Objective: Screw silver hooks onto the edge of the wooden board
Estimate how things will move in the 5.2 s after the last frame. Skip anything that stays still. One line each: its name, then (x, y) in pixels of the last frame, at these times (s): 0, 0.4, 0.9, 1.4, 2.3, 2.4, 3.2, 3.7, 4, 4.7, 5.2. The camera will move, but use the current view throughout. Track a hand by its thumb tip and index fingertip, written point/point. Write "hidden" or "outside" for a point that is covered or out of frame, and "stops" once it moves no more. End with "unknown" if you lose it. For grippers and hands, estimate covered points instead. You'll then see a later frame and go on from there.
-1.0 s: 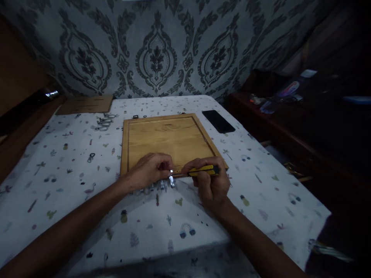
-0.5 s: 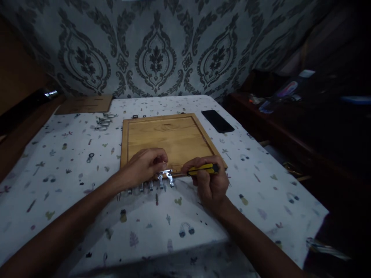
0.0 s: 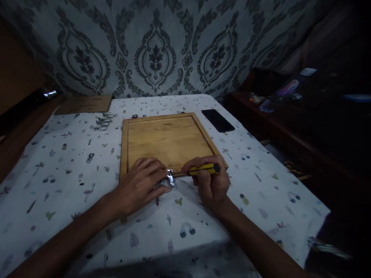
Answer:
yellow and black screwdriver: (200, 169) (200, 169) (200, 169) (208, 159) (203, 157) (201, 157) (196, 157) (183, 152) (181, 150) (187, 151) (188, 151)
left hand: (170, 189)/(172, 176) (170, 190)/(170, 177) (170, 188)/(168, 183) (171, 190)/(167, 185) (172, 190)/(167, 185) (171, 190)/(167, 185) (171, 190)/(167, 185) (172, 191)/(167, 185) (172, 191)/(167, 184) (171, 191)/(166, 186) (171, 191)/(166, 187)
right hand: (196, 168)/(194, 166) (196, 169)/(195, 166) (196, 167)/(195, 165) (210, 152)/(209, 154) (205, 152)/(206, 152) (204, 152)/(204, 152) (196, 153)/(199, 151) (178, 151)/(184, 152) (174, 150)/(179, 141) (189, 148)/(185, 140) (188, 149)/(187, 141)

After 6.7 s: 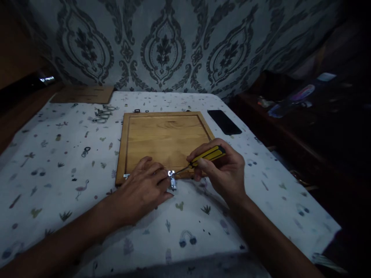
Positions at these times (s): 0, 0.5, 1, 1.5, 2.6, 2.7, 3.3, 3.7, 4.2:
yellow and black screwdriver: (201, 159) (196, 161) (197, 161) (192, 155) (184, 154) (183, 155) (192, 152) (197, 150) (194, 151)
right hand: (194, 157)/(201, 155) (191, 163)/(199, 157) (189, 163)/(196, 158) (194, 156)/(193, 150) (179, 156)/(176, 149) (175, 160)/(180, 154) (184, 150)/(190, 151) (194, 144)/(196, 145) (187, 149)/(192, 149)

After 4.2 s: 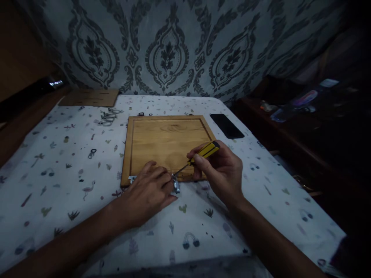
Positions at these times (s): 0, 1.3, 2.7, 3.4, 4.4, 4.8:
yellow and black screwdriver: (198, 156) (188, 154) (191, 157) (198, 160) (196, 163) (195, 163)
right hand: (191, 154)/(197, 154) (185, 152)/(184, 139) (184, 155)/(196, 152) (194, 153)/(204, 153) (193, 162)/(203, 154) (194, 163)/(201, 153)

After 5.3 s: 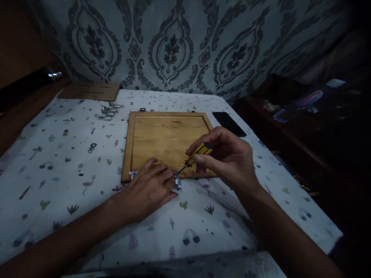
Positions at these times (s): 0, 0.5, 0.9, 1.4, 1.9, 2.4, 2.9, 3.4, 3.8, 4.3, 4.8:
yellow and black screwdriver: (195, 156) (200, 153) (199, 153) (194, 153) (195, 154) (197, 156) (196, 156) (203, 155) (199, 157) (198, 159) (198, 162)
right hand: (190, 156)/(204, 148) (202, 145)/(215, 144) (198, 146)/(214, 142) (192, 151)/(196, 143) (192, 152)/(200, 145) (195, 156)/(202, 149) (191, 157)/(198, 154) (203, 150)/(203, 148) (196, 153)/(199, 152) (200, 160)/(197, 146) (202, 161)/(202, 149)

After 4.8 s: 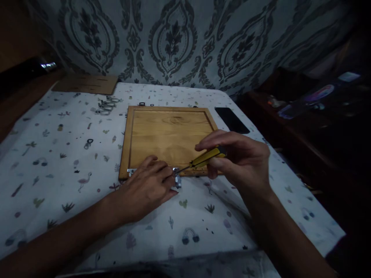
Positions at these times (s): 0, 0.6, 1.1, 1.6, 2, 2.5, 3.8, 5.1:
left hand: (178, 192)/(172, 184) (178, 192)/(172, 185) (178, 192)/(171, 185) (178, 191)/(171, 185) (177, 192)/(171, 185) (177, 192)/(171, 185) (179, 188)/(174, 181) (174, 186)/(174, 172)
right hand: (206, 159)/(206, 145) (214, 153)/(219, 143) (210, 149)/(215, 141) (207, 156)/(211, 147) (205, 168)/(205, 154) (200, 160)/(205, 147) (190, 156)/(195, 154) (188, 157)/(196, 155)

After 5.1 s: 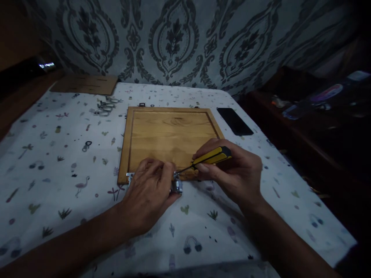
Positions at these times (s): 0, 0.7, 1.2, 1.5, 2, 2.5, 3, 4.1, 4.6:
left hand: (175, 191)/(175, 177) (175, 191)/(175, 173) (175, 193)/(178, 164) stops
right hand: (190, 163)/(199, 161) (190, 163)/(203, 165) (191, 162)/(204, 164) (190, 162)/(203, 165) (191, 161)/(203, 164) (195, 160)/(204, 165) (190, 163)/(201, 165) (192, 169)/(191, 160) (201, 157)/(203, 156)

